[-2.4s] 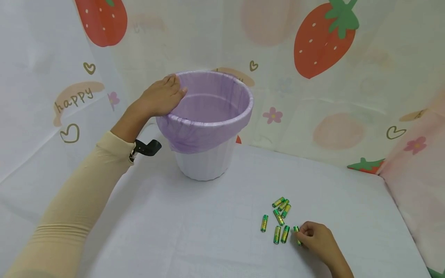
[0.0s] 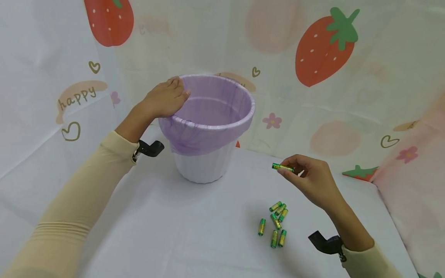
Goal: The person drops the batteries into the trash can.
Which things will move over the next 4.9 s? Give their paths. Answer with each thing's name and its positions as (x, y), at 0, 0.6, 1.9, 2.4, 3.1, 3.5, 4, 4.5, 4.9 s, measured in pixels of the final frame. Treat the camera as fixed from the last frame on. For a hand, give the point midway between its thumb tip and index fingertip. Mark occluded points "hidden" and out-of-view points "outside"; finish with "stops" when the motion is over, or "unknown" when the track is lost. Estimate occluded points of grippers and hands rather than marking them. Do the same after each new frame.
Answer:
green and yellow battery: (282, 168) (276, 136) (244, 104) (235, 107) hidden hidden hidden hidden hidden
right hand: (273, 168) (268, 139) (237, 108) (230, 110) (233, 112) (240, 121) (249, 147) (255, 178) (258, 197)

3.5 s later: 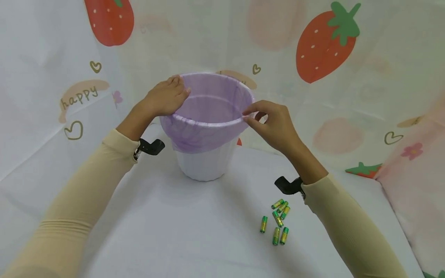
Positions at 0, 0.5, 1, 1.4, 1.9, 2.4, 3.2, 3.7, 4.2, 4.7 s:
right hand: (240, 119) (249, 145) (255, 175) (259, 194) (265, 211) (271, 220) (282, 225) (280, 228) stops

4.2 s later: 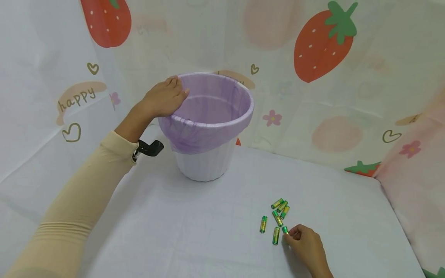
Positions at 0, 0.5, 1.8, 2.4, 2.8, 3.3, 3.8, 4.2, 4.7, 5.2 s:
green and yellow battery: (286, 234) (288, 233) (291, 207) (289, 186) (282, 167) (273, 145) (260, 123) (249, 107) (237, 95) (229, 97)
right hand: (280, 230) (282, 230) (282, 203) (280, 183) (274, 166) (265, 146) (254, 125) (244, 110) (231, 100) (225, 101)

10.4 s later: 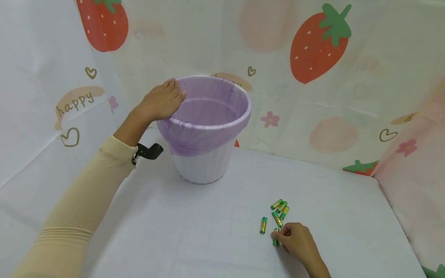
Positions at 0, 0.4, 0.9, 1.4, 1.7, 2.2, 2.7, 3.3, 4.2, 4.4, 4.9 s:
green and yellow battery: (275, 237) (278, 240) (282, 241) (284, 233) (286, 228) (285, 215) (278, 198) (275, 182) (263, 132) (257, 121) (246, 101)
right hand: (270, 230) (271, 233) (275, 233) (276, 228) (276, 223) (275, 211) (273, 195) (270, 176) (258, 131) (253, 121) (242, 103)

